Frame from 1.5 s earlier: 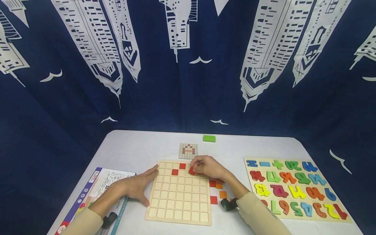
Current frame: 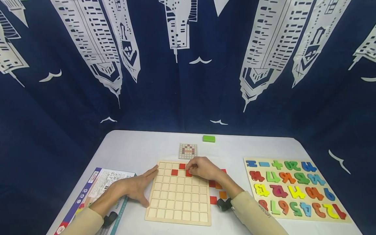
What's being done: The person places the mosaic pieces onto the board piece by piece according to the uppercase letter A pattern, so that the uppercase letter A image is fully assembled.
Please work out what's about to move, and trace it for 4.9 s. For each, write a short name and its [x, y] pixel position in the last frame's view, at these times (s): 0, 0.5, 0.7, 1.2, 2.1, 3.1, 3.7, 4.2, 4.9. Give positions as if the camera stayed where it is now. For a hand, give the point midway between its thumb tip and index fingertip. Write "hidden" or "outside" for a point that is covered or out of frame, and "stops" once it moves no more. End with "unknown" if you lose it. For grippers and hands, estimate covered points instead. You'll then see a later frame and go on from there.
right hand: [192, 171] [191, 171] [191, 171] [191, 171] [191, 171] [207, 167] [214, 171] stops

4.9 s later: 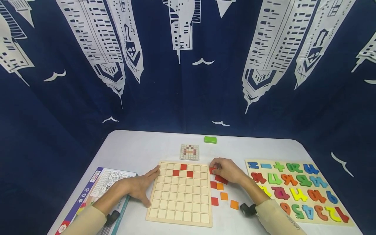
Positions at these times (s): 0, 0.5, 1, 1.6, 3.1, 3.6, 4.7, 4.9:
red square mosaic tile: [212, 170] [212, 171] [211, 171] [206, 170] [178, 175] [172, 178] [167, 179] [167, 179]
right hand: [215, 170] [214, 170] [213, 169] [209, 168] [183, 173] [176, 175] [170, 178] [170, 177]

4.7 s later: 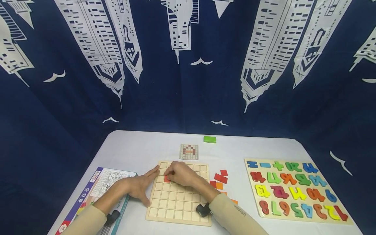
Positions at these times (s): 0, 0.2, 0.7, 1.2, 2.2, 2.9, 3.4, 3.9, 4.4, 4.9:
right hand: [170, 177] [170, 177] [170, 177] [170, 177] [185, 172] [216, 166] [225, 170] [227, 173] [227, 171] [227, 169]

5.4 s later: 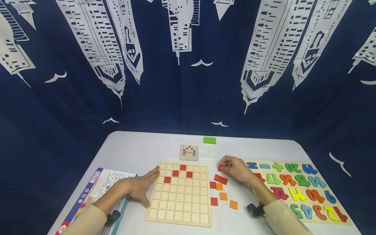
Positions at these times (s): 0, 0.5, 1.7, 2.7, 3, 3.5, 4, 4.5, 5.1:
red square mosaic tile: [221, 168] [218, 168] [200, 162] [182, 170] [176, 175] [169, 182] [166, 185] stops
right hand: [225, 168] [222, 167] [203, 162] [185, 170] [181, 174] [173, 181] [170, 184] stops

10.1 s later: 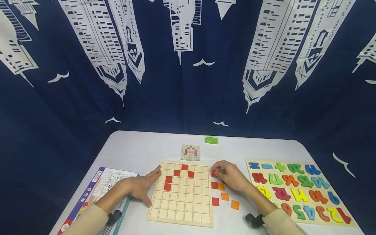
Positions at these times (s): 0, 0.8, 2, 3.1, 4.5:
red square mosaic tile: [214, 174] [200, 173] [169, 191] [166, 195] [165, 195]
right hand: [217, 172] [203, 171] [173, 188] [169, 193] [169, 193]

